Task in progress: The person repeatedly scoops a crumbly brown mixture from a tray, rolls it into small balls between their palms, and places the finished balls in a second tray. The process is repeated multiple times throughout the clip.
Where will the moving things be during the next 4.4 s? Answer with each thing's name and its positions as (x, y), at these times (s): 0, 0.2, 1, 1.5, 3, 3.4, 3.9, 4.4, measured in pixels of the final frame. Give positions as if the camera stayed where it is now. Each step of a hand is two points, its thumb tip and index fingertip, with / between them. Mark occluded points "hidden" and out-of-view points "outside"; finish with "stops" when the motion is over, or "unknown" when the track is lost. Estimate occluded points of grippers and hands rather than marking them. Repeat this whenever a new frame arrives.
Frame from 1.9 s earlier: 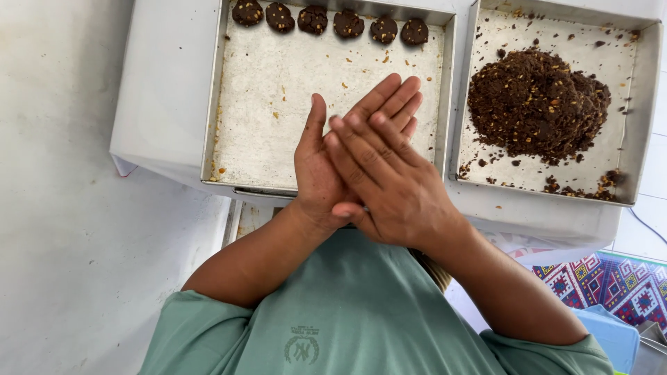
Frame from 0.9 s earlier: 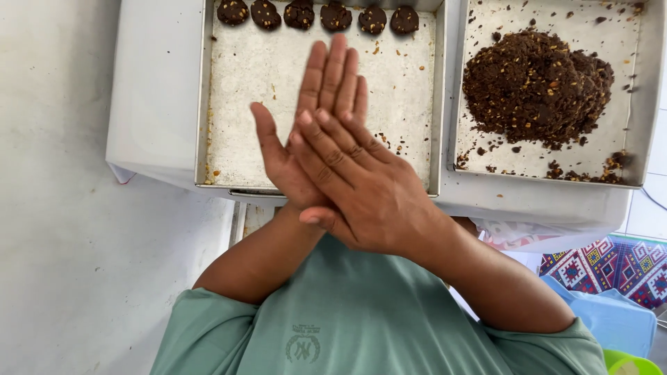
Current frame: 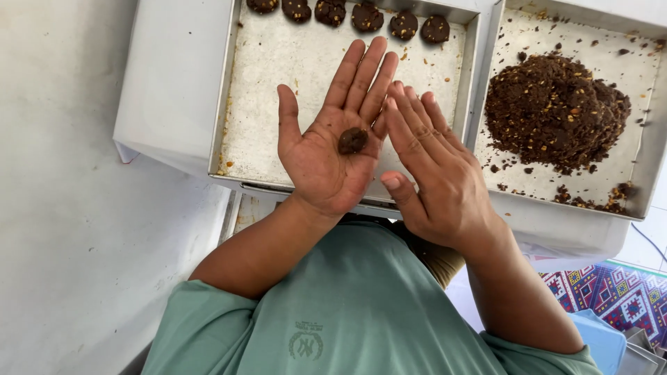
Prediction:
chocolate nut dough ball: (352, 141) (349, 149) hidden hidden (367, 156) (365, 156) stops
left hand: (282, 84)/(361, 43) (286, 89)/(367, 48) (330, 98)/(416, 72) (305, 94)/(381, 49) (321, 98)/(399, 67) (328, 99)/(407, 68) (324, 99)/(406, 69) (308, 93)/(396, 60)
right hand: (386, 176)/(389, 107) (357, 201)/(357, 141) (385, 206)/(387, 137) (348, 245)/(344, 174) (364, 219)/(363, 169) (361, 216)/(360, 164) (355, 228)/(356, 168) (357, 238)/(361, 171)

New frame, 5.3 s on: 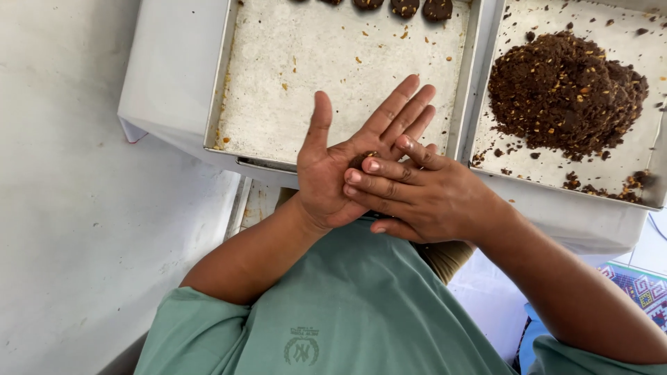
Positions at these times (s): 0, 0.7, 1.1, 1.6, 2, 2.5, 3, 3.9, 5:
chocolate nut dough ball: (364, 164) (351, 153) (372, 151) (378, 153) (411, 104) (320, 67) (259, 23) (259, 13) (259, 13)
left hand: (319, 96)/(417, 80) (291, 90)/(390, 48) (343, 85)/(428, 55) (340, 68)/(409, 31) (398, 114)/(395, 114) (311, 76)/(309, 71) (266, 13)/outside (336, 102)/(330, 77) (376, 105)/(375, 100)
right hand: (368, 230)/(348, 189) (359, 226)/(347, 175) (384, 184)/(393, 140) (377, 161)/(397, 141) (416, 126)/(449, 98) (404, 112)/(411, 95) (399, 117)/(398, 101) (569, 72)/(582, 47) (512, 80)/(546, 53)

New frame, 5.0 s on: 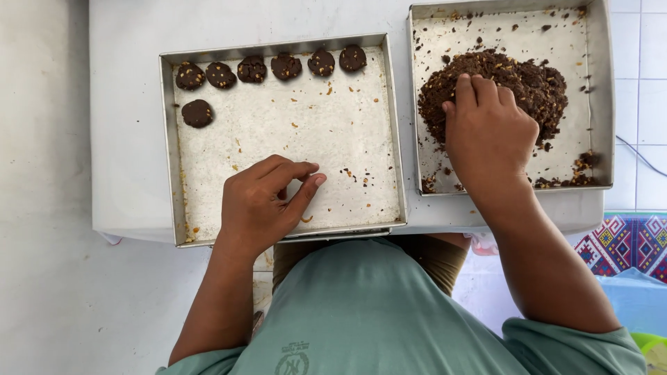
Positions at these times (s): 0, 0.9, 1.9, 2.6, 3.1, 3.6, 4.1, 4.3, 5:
right hand: (444, 105)/(465, 77) (446, 152)/(457, 142) (482, 173)/(445, 158) (534, 78)/(524, 57) (542, 138)/(567, 105) (457, 173)/(471, 153) (483, 120)/(513, 78) (451, 149)/(479, 105) (422, 186)/(420, 158)

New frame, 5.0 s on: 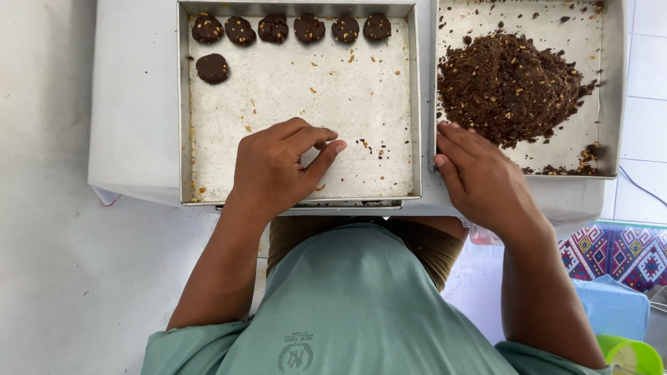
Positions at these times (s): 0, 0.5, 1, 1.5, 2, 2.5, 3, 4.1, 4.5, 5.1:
left hand: (338, 140)/(332, 142) (339, 141)/(331, 142) (339, 143)/(331, 145) (340, 143)/(334, 148) (340, 142)/(333, 147) (338, 139)/(332, 146) (326, 136)/(322, 144) (326, 128)/(321, 137) stops
right hand: (438, 159)/(436, 133) (446, 149)/(442, 131) (447, 155)/(438, 146) (582, 142)/(575, 137) (489, 151)/(488, 146) (479, 155)/(455, 131) (504, 160)/(443, 169) (474, 169)/(437, 169) (462, 161)/(441, 160) (577, 106)/(539, 99)

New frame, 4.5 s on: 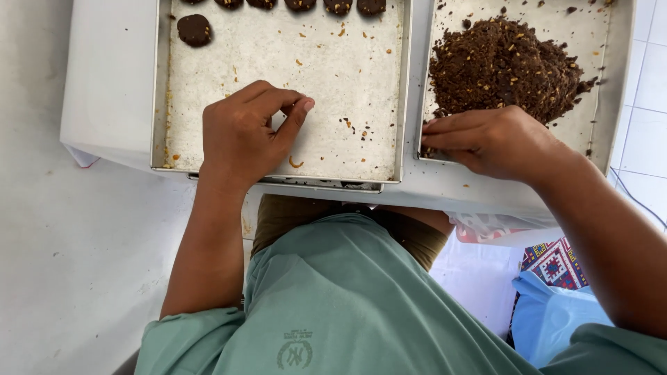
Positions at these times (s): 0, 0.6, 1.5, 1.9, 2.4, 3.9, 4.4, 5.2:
chocolate nut dough ball: hidden (524, 112) (581, 103) (590, 100) (588, 105) (577, 106) hidden hidden
left hand: (306, 99)/(301, 108) (306, 97)/(303, 107) (308, 101)/(304, 109) (310, 102)/(306, 110) (310, 102)/(306, 110) (311, 103)/(308, 111) (316, 108)/(310, 116) (304, 80)/(326, 87)
right hand: (447, 149)/(425, 146) (566, 97)/(529, 87) (616, 64)/(575, 106) (619, 83)/(581, 93) (615, 69)/(593, 73) (606, 91)/(596, 77) (658, 80)/(603, 127) (310, 125)/(303, 101)

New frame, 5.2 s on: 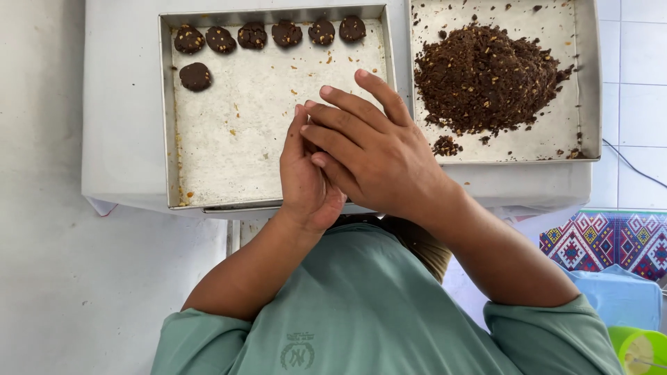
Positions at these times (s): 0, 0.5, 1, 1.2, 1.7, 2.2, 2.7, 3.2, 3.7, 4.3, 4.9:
left hand: (300, 108)/(321, 112) (257, 96)/(295, 155) (309, 90)/(316, 157) (313, 85)/(352, 103) (301, 96)/(369, 65) (270, 121)/(349, 91) (287, 165)/(340, 116) (261, 162)/(332, 121) (190, 194)/(148, 97) (140, 51)/outside (214, 57)/(246, 36)
right hand: (312, 149)/(303, 128) (476, 105)/(459, 72) (443, 101)/(430, 79) (426, 97)/(429, 56) (299, 163)/(276, 84) (277, 218)/(229, 151) (262, 270)/(210, 184) (250, 282)/(215, 180) (205, 177)/(171, 72) (219, 179)/(167, 84) (211, 117)/(192, 84)

